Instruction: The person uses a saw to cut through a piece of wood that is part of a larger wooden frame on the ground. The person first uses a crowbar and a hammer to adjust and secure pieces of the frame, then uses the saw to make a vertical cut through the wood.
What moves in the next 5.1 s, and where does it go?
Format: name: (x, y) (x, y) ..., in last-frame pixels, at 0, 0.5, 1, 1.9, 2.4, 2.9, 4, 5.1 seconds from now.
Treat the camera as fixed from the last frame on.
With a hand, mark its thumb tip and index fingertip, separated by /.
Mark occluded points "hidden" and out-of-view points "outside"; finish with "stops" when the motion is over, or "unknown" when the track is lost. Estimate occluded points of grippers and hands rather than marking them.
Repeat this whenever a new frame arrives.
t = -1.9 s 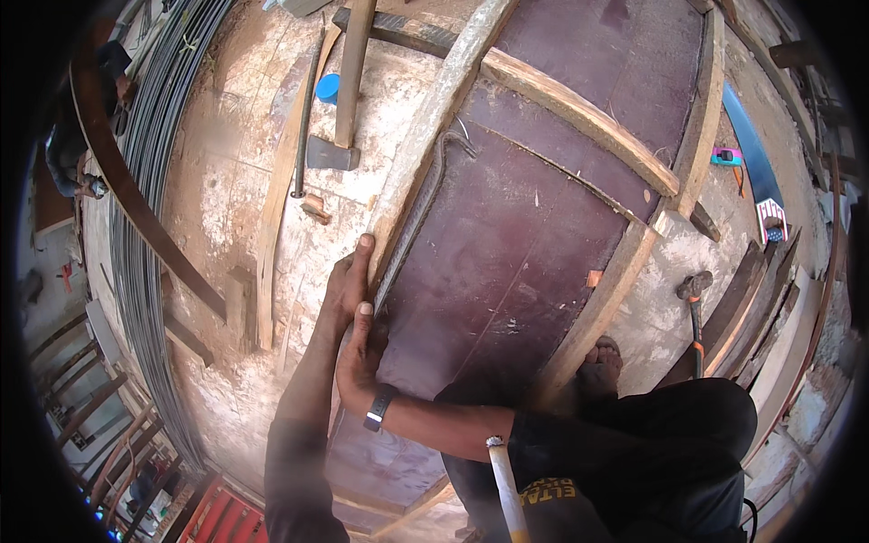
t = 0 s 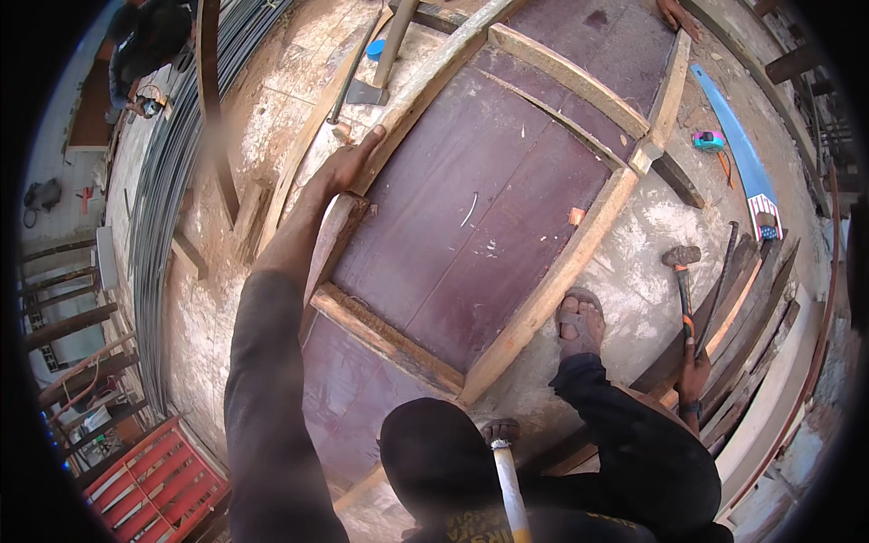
dark steel crowbar: (718, 292) (683, 293) (697, 281) (696, 272) (687, 255) (683, 237) stops
wood-framed plywood panel: (455, 231) (451, 231) (458, 232) (466, 230) (485, 221) (491, 203) (491, 193) (468, 219)
left hand: (383, 132)/(360, 151) (382, 113)/(357, 147) (395, 130)/(368, 170) (427, 137)/(392, 142) (413, 138)/(371, 144) (401, 150)/(357, 155) (401, 149)/(360, 157) (526, 350)/(511, 322)
right hand: (691, 340)/(687, 350) (681, 344)/(687, 352) (689, 332)/(693, 338) (685, 325)/(697, 327) (651, 286)/(666, 275) (655, 166)/(630, 170) (665, 104)/(648, 111) (663, 95)/(654, 102)

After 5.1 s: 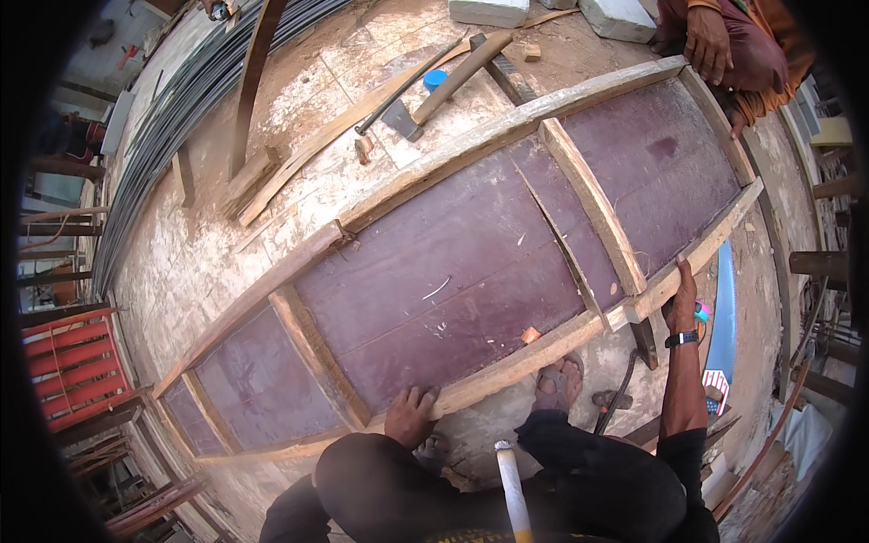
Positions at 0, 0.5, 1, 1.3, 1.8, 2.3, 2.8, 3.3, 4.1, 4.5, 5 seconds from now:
wood-framed plywood panel: (441, 285) (448, 286) (446, 304) (441, 310) (427, 171) (421, 151) (400, 147) (489, 71) (463, 119) (323, 157) (447, 132)
blue handsaw with flag-pattern handle: (722, 333) (722, 333) (722, 333) (722, 333) (722, 333) (722, 333) (722, 333) (722, 333) (714, 327) (762, 357) (699, 396)
left hand: (439, 417)/(437, 389) (426, 437)/(420, 405) (381, 458)/(366, 416) (313, 436)/(299, 360) (252, 316)/(181, 253) (229, 254)/(171, 148) (256, 176)/(212, 95) (292, 102)/(248, 33) (449, 34)/outside (577, 24)/outside (568, 6)/outside
right hand: (680, 256)/(668, 255) (706, 235)/(694, 232) (745, 190)/(730, 182) (689, 127)/(750, 81) (623, 56)/outside (623, 43)/outside (696, 103)/(732, 25) (604, 458)/(617, 458) (689, 397)/(706, 391) (714, 431)/(730, 421) (656, 512)/(671, 498)

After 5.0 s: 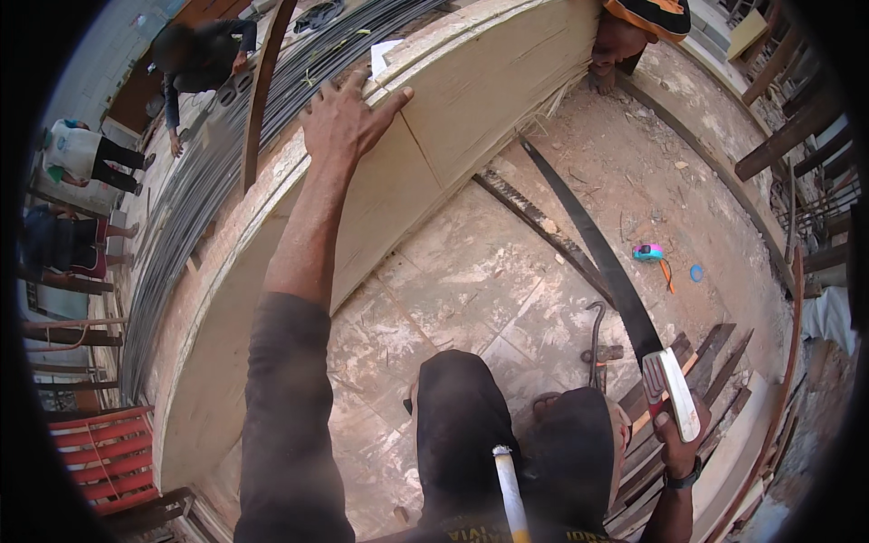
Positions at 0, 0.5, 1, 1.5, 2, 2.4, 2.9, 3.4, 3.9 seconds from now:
blue handsaw with flag-pattern handle: (622, 292) (550, 281) (549, 272) (548, 273) (545, 272) (538, 259) (469, 200) (475, 214) (479, 227)
left hand: (408, 91)/(362, 69) (392, 90)/(349, 62) (388, 87)/(351, 56) (385, 87)/(342, 61) stops
right hand: (661, 417)/(674, 402) (618, 383)/(625, 373) (619, 382)/(627, 373) (618, 386)/(622, 370) (618, 389)/(624, 373) (603, 371)/(615, 361) (518, 259)/(526, 259) (513, 262)/(513, 259) (529, 280)/(530, 278)

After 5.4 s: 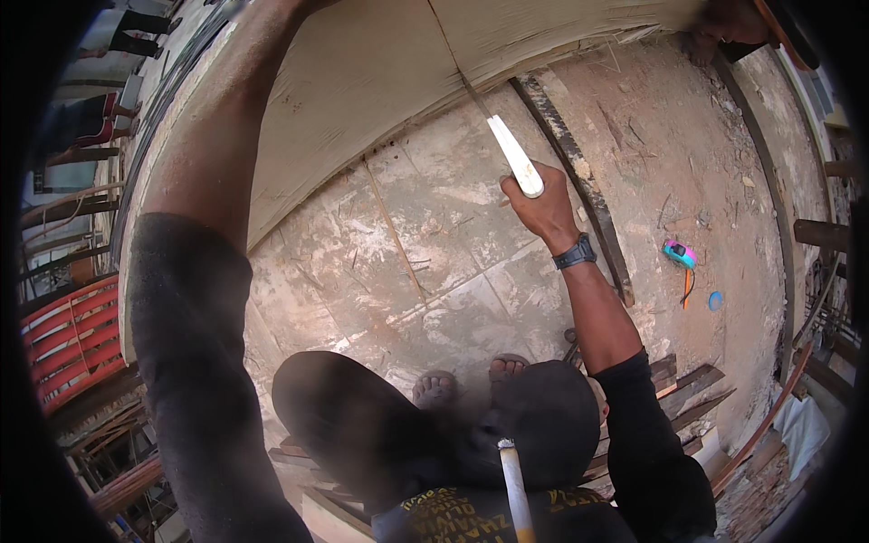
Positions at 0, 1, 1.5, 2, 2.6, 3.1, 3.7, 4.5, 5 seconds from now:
wood-framed plywood panel: (367, 81) (383, 57) (390, 60) (407, 52) (361, 62) (374, 70) (385, 66) (389, 66) (370, 66)
blue handsaw with flag-pattern handle: (482, 107) (524, 161) (508, 124) (504, 86) (508, 153) (518, 155) (509, 114) (511, 115) (523, 163)
right hand: (526, 191)/(530, 189) (562, 255)/(565, 253) (544, 218)/(547, 218) (533, 171)/(540, 177) (542, 235)/(543, 231) (548, 236)/(551, 236) (536, 202)/(540, 204) (540, 206)/(545, 210) (550, 257)/(552, 258)

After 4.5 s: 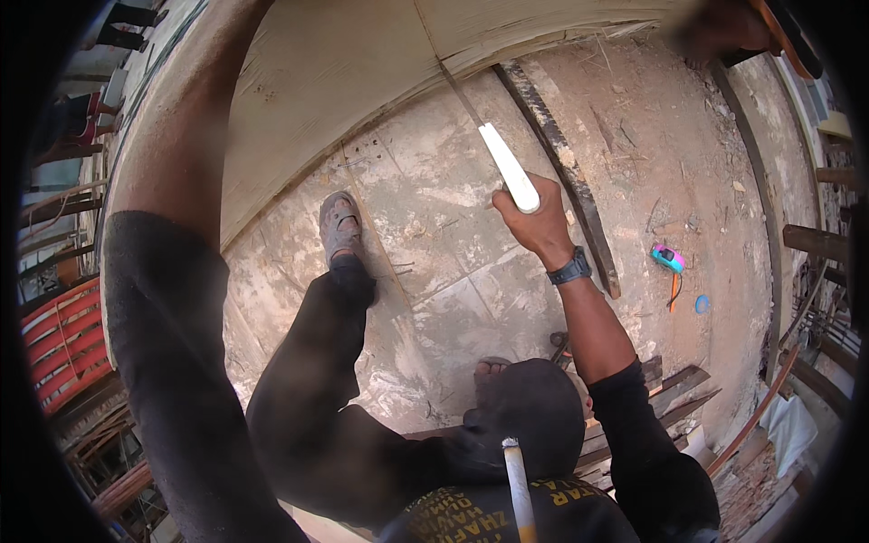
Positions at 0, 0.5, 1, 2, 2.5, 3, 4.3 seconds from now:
wood-framed plywood panel: (339, 68) (320, 70) (328, 44) (326, 56) (306, 44) (217, 102) (326, 40)
blue handsaw with flag-pattern handle: (471, 110) (484, 161) (473, 128) (489, 133) (464, 121) (472, 130) (454, 88)
right hand: (505, 204)/(511, 207) (517, 258)/(519, 258) (500, 226)/(518, 171) (536, 236)/(541, 175) (533, 233)/(538, 175) (530, 229)/(536, 178) (495, 160)/(492, 119)

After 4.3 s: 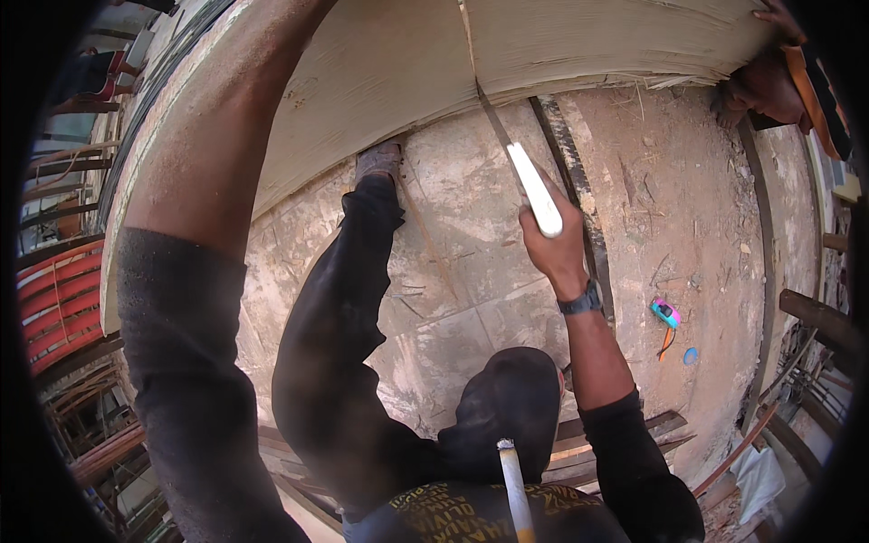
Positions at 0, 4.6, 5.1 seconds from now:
wood-framed plywood panel: (387, 68) hidden (382, 87)

